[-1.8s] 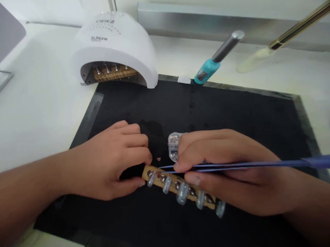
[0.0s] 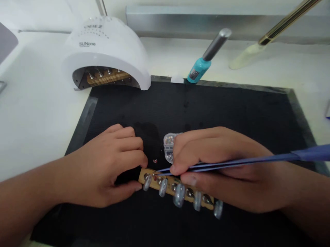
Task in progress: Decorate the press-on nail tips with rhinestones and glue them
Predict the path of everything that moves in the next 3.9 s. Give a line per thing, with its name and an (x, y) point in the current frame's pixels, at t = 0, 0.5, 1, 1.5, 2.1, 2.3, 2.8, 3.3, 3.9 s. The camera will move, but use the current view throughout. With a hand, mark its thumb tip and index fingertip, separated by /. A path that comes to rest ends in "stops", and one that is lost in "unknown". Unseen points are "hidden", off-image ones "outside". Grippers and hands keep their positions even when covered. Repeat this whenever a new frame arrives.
right hand: (179, 173)/(180, 183) (192, 173)/(192, 182) unknown

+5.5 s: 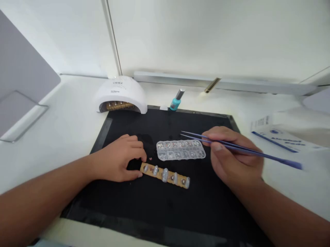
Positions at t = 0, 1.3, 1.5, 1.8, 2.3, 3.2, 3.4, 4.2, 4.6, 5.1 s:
long blue-purple tweezers: (240, 148) (271, 162) (273, 163) (272, 164) (272, 163) (263, 163) (260, 164) (261, 164) (264, 169) (281, 175)
wooden nail tip stand with metal pegs: (119, 106) (122, 111) (120, 106) (116, 109) (107, 120) (60, 145) stops
left hand: (140, 171)/(143, 164) (118, 119)/(115, 112) (120, 118)/(116, 111) (121, 118)/(118, 112) (103, 139)/(103, 129) unknown
right hand: (210, 141)/(208, 135) (238, 148)/(228, 144) (238, 151)/(227, 146) (235, 150)/(226, 147) (235, 151)/(223, 145) (227, 148)/(221, 145) (225, 151)/(217, 147) (219, 155)/(217, 149) (216, 161)/(214, 156) (223, 174)/(216, 172)

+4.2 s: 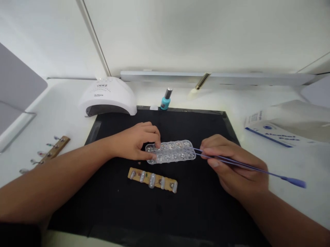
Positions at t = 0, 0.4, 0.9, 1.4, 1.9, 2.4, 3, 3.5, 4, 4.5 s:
long blue-purple tweezers: (245, 165) (247, 172) (257, 183) (216, 163) (206, 161) (204, 163) (203, 163) (202, 162) (210, 160) outside
left hand: (157, 157)/(158, 150) (158, 167)/(161, 153) (159, 155)/(161, 151) (159, 153)/(162, 152) (160, 151)/(163, 152) (160, 151)/(163, 152) (160, 150)/(163, 152) (160, 150)/(163, 152) (159, 151)/(162, 152) (158, 159)/(159, 150)
right hand: (205, 156)/(202, 150) (202, 163)/(198, 158) (203, 180)/(193, 178) (181, 160)/(177, 164) (177, 158)/(173, 159) (175, 159)/(173, 162) (174, 159)/(173, 162) (175, 159)/(173, 162) (181, 161)/(177, 162) (204, 207)/(197, 216)

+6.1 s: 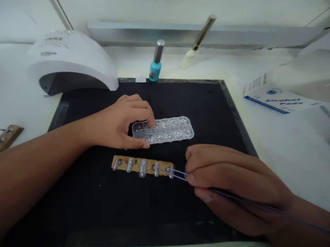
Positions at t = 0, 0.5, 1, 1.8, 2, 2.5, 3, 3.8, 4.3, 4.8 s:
long blue-purple tweezers: (253, 204) (253, 199) (251, 197) (250, 198) (250, 197) (249, 197) (250, 198) stops

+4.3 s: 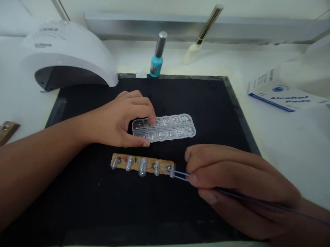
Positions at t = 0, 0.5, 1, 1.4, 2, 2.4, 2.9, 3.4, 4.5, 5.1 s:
long blue-purple tweezers: (255, 202) (256, 202) (255, 202) (254, 202) (255, 204) (261, 200) hidden hidden (211, 134) (214, 132)
left hand: (150, 144)/(151, 127) (151, 144)/(151, 127) (150, 144)/(152, 127) (150, 144)/(152, 127) (150, 144)/(152, 127) (150, 144)/(152, 127) (151, 136)/(152, 127) (152, 129)/(154, 126) (151, 124)/(156, 126) (151, 124)/(156, 126)
right hand: (195, 180)/(188, 185) (195, 179)/(189, 187) (198, 182)/(193, 189) (199, 182)/(195, 190) (200, 183)/(194, 192) (203, 180)/(195, 187) (228, 173)/(222, 166) unknown

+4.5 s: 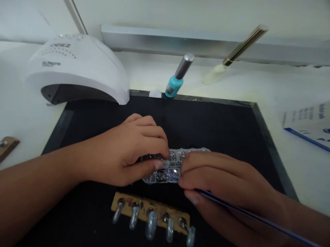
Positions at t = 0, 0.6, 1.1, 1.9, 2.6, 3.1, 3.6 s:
left hand: (160, 160)/(166, 162) (160, 161)/(166, 162) (159, 162)/(161, 160) (159, 173)/(161, 161) (159, 175)/(161, 161) (157, 177)/(160, 162) (159, 178)/(161, 162)

